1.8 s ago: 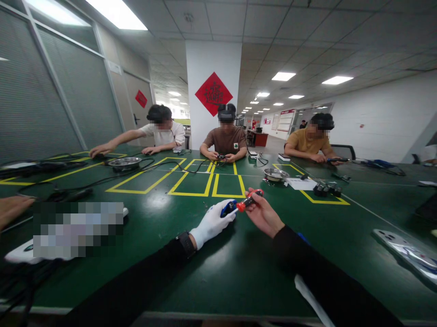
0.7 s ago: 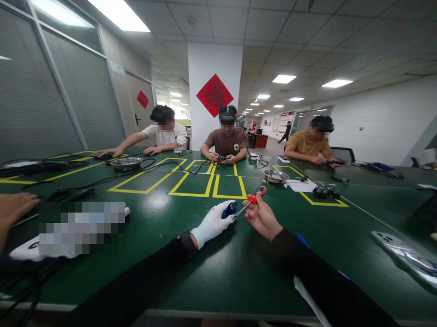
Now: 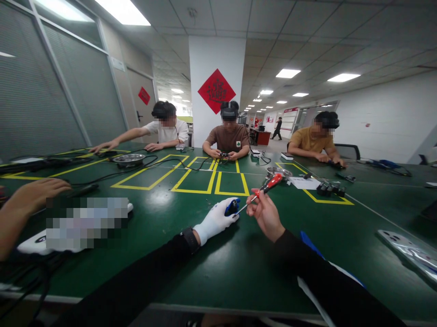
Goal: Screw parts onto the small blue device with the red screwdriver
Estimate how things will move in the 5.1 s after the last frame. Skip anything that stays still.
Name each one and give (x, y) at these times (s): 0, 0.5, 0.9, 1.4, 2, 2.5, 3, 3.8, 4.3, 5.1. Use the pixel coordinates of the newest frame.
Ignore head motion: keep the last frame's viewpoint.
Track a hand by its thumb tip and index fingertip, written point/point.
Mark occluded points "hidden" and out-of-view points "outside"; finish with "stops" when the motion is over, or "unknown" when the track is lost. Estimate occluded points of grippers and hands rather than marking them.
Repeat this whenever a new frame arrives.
red and black screwdriver: (263, 190) (268, 193) (260, 196) (260, 197) (263, 199) (260, 189) (263, 192) stops
right hand: (260, 191)/(254, 192) (259, 198)/(255, 194) (250, 203)/(247, 198) (250, 204)/(246, 199) (248, 205)/(250, 203) (256, 195)/(254, 183) (259, 194)/(257, 186) (260, 196)/(261, 182) (258, 194)/(262, 189) (257, 196)/(259, 185)

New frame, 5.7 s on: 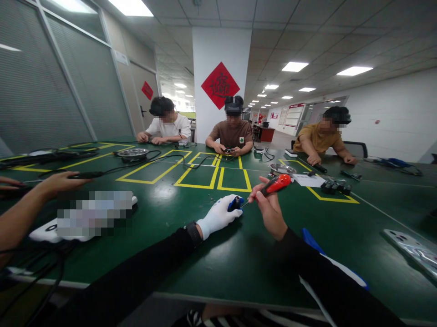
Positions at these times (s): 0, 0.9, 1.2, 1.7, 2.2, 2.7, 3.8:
right hand: (258, 192)/(260, 181) (254, 193)/(252, 188) (252, 196)/(250, 192) (253, 196)/(251, 191) (253, 196)/(251, 192) (253, 196)/(251, 192) (252, 197)/(255, 189)

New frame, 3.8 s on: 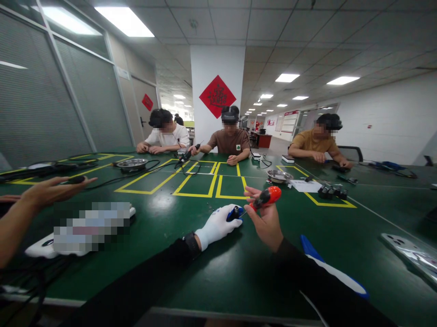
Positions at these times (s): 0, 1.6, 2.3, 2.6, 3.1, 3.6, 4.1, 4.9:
red and black screwdriver: (262, 200) (352, 209) (299, 240) (278, 252) (273, 188) (266, 200) (264, 201) (263, 198)
right hand: (248, 205)/(251, 197) (312, 216)/(315, 230) unknown

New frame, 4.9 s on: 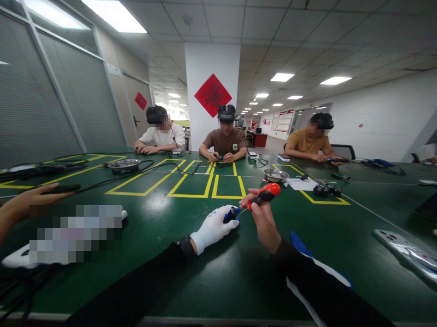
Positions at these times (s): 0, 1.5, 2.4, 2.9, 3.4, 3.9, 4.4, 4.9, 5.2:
right hand: (253, 202)/(250, 192) (251, 198)/(252, 187) (251, 199)/(255, 191) (247, 204)/(246, 201) (251, 201)/(252, 189) stops

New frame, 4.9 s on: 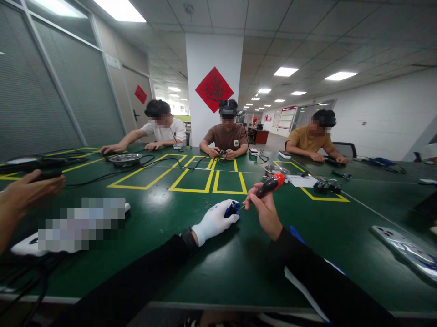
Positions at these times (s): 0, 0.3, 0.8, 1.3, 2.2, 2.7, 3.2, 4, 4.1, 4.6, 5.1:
red and black screwdriver: (264, 190) (260, 188) (261, 191) (264, 194) (266, 196) (265, 197) (270, 200) stops
right hand: (253, 195)/(256, 187) (251, 196)/(254, 186) (252, 198)/(254, 186) (247, 196)/(246, 204) (248, 196)/(247, 205) stops

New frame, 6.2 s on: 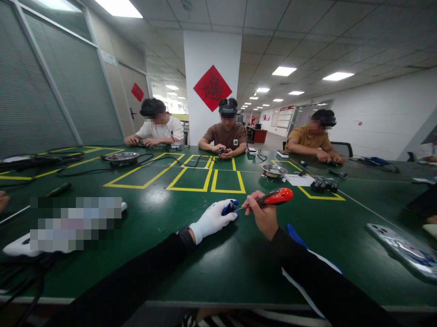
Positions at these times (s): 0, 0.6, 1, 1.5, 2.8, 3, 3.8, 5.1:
red and black screwdriver: (267, 200) (266, 198) (265, 202) (265, 202) (266, 204) (265, 203) (265, 207) (261, 189)
left hand: (237, 214)/(238, 203) (237, 218)/(237, 204) (236, 218)/(236, 204) (236, 218)/(237, 204) (237, 216)/(237, 203) (237, 218)/(237, 202) (238, 215)/(237, 211) (237, 215)/(234, 214)
right hand: (248, 196)/(248, 204) (248, 197)/(248, 205) (246, 200)/(246, 208) (245, 201)/(245, 208) (245, 202)/(245, 210) (245, 201)/(245, 209) (244, 204)/(245, 211) (249, 192)/(247, 188)

